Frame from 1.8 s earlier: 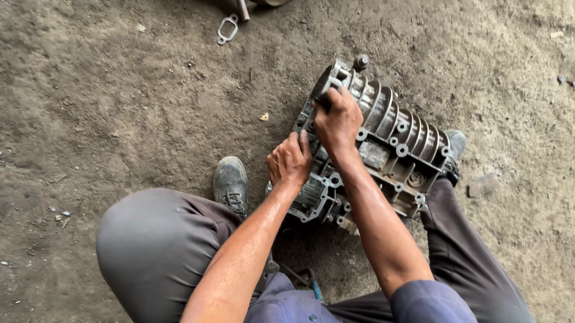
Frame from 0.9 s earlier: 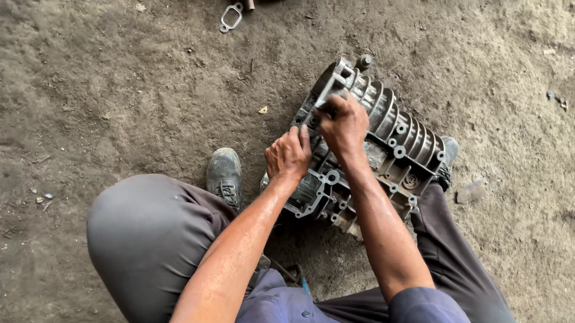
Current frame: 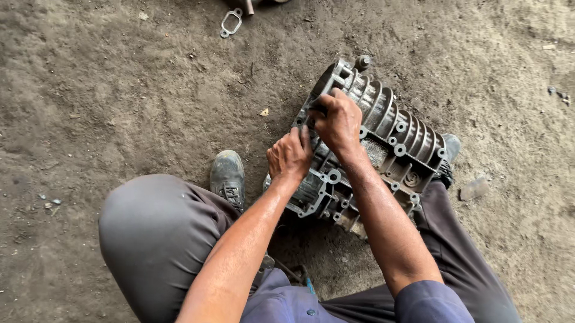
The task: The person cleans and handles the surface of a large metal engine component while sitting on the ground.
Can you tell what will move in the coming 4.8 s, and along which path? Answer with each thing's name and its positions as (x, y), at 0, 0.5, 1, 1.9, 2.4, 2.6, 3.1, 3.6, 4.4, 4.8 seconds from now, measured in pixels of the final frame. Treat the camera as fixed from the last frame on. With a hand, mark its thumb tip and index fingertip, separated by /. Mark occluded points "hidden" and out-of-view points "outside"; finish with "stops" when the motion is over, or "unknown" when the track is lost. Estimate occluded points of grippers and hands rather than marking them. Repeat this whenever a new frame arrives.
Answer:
ribbed metal engine housing: (362, 153) (359, 156) (377, 167) (368, 182) (344, 195) (362, 212) (366, 212) (364, 200) (361, 188) (368, 182)
small flat metal scraper blade: (316, 108) (364, 167) (402, 243) (400, 248) (406, 250) (385, 253) (336, 198) (321, 180) (311, 146) (301, 159)
left hand: (304, 126)/(300, 141) (312, 125)/(306, 138) (320, 124)/(309, 129) (305, 166)/(291, 171) (293, 204)/(282, 204) (311, 188)/(283, 171) (324, 206)/(318, 196) (312, 188)/(310, 168) (303, 147)/(311, 145) (310, 165)/(312, 160)
right hand: (313, 112)/(317, 106) (348, 161)/(351, 168) (399, 233)/(397, 230) (399, 238)/(397, 236) (402, 243)/(404, 245) (378, 244)/(377, 240) (330, 194)/(329, 191) (318, 179)/(321, 174) (308, 177)/(334, 161) (313, 178)/(335, 160)

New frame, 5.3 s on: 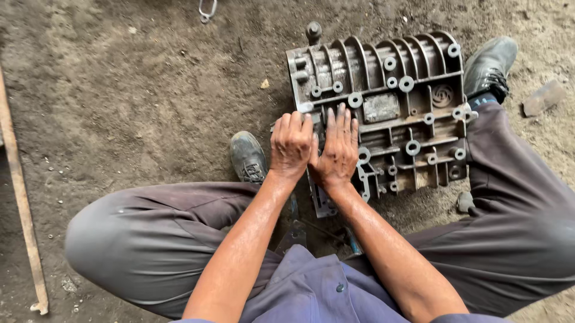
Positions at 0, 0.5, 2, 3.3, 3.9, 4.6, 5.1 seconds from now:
ribbed metal engine housing: (379, 119) (380, 125) (385, 136) (388, 128) (389, 131) stops
small flat metal scraper blade: (293, 127) (308, 108) hidden (316, 125) (318, 113) (323, 119) (319, 102)
left hand: (303, 130)/(304, 120) (303, 103)/(304, 111) (322, 130)/(324, 121) (314, 121)/(313, 125) (322, 107)/(315, 114) (318, 114)/(317, 126) (311, 104)/(313, 114)
right hand: (317, 135)/(335, 110) (317, 137)/(336, 112) (323, 144)/(345, 122) (327, 137)/(345, 112) (335, 140)/(347, 116) stops

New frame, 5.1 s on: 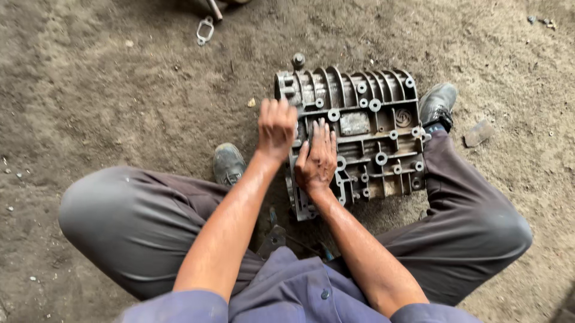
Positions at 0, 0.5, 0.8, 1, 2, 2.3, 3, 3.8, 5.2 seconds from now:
ribbed metal engine housing: (352, 140) (351, 141) (350, 141) (350, 141) (355, 136) (356, 138) (360, 149) (366, 145) (344, 117)
small flat metal scraper blade: (293, 109) (291, 108) (296, 120) (296, 123) (295, 121) (296, 121) (266, 106) (286, 138) (306, 102)
left hand: (286, 110)/(287, 119) (288, 109)/(289, 116) (289, 114)/(291, 122) (294, 118)/(292, 126) (290, 120)/(290, 130) (285, 120)/(291, 125) (264, 108)/(261, 106) (296, 144)/(291, 135) (297, 115)/(300, 125)
right hand: (308, 145)/(318, 123) (307, 146)/(319, 125) (307, 147)/(318, 125) (308, 144)/(318, 122) (308, 143)/(319, 120) (309, 144)/(321, 120) (321, 153)/(332, 132) (293, 176)/(304, 153) (309, 107)/(314, 101)

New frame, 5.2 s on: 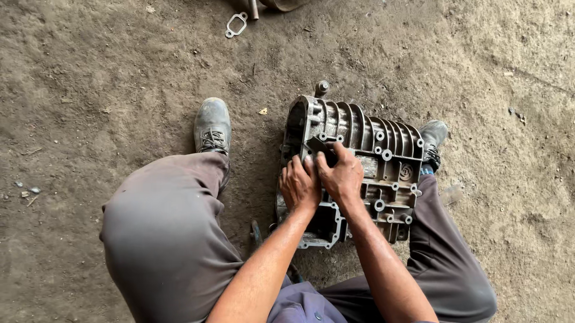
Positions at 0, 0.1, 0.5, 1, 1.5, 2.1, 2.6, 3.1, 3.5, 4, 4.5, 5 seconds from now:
small flat metal scraper blade: (320, 147) (318, 147) (317, 147) (326, 143) (328, 151) (331, 160) (331, 161) (322, 147) (322, 142) (322, 149) (321, 139) (320, 146)
left hand: (307, 156)/(302, 163) (307, 156)/(303, 163) (310, 157)/(305, 163) (310, 157)/(308, 162) (311, 165)/(313, 144) (319, 163)/(314, 156) (314, 162)/(312, 159) (309, 159)/(300, 150) stops
right hand: (322, 153)/(327, 149) (317, 151)/(325, 149) (310, 146)/(316, 143) (321, 148)/(322, 141) (324, 153)/(325, 146) (324, 164)/(324, 159) (320, 162)/(321, 158) (316, 147)/(318, 143) (316, 143)/(319, 142) (315, 145)/(318, 144) (312, 137)/(316, 138) (313, 142)/(316, 144)

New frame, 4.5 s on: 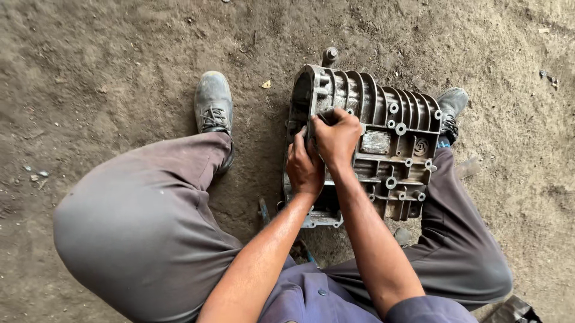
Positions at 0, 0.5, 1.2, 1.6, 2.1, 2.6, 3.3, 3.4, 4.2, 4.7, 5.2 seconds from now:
small flat metal scraper blade: (325, 118) (324, 125) (325, 121) (323, 116) (332, 123) (336, 127) (329, 124) (329, 123) (330, 129) (330, 129) (328, 116)
right hand: (316, 115)/(319, 116) (317, 122)/(320, 123) (316, 120)/(318, 121) (315, 116)/(319, 116) (320, 120)/(325, 120) (324, 126)/(327, 126) (320, 123)/(323, 122) (319, 122)/(323, 124) (320, 123)/(322, 126) (319, 127)/(323, 129) (316, 122)/(323, 117)

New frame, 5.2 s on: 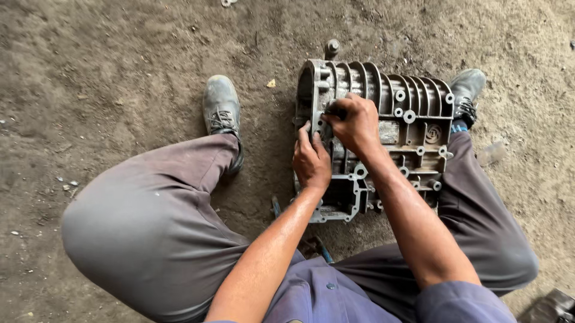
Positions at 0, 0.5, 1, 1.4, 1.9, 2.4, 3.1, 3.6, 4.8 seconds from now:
small flat metal scraper blade: (334, 110) (323, 110) (324, 113) (334, 116) (330, 113) (323, 110) (325, 116) (329, 110) (330, 109)
right hand: (322, 118)/(329, 112) (315, 113)/(319, 106) (317, 116)/(320, 111) (322, 115)/(327, 112) (321, 120)/(327, 117) (315, 115)/(317, 113) (313, 113)/(318, 115) (318, 112)/(323, 113) (319, 110)/(326, 113)

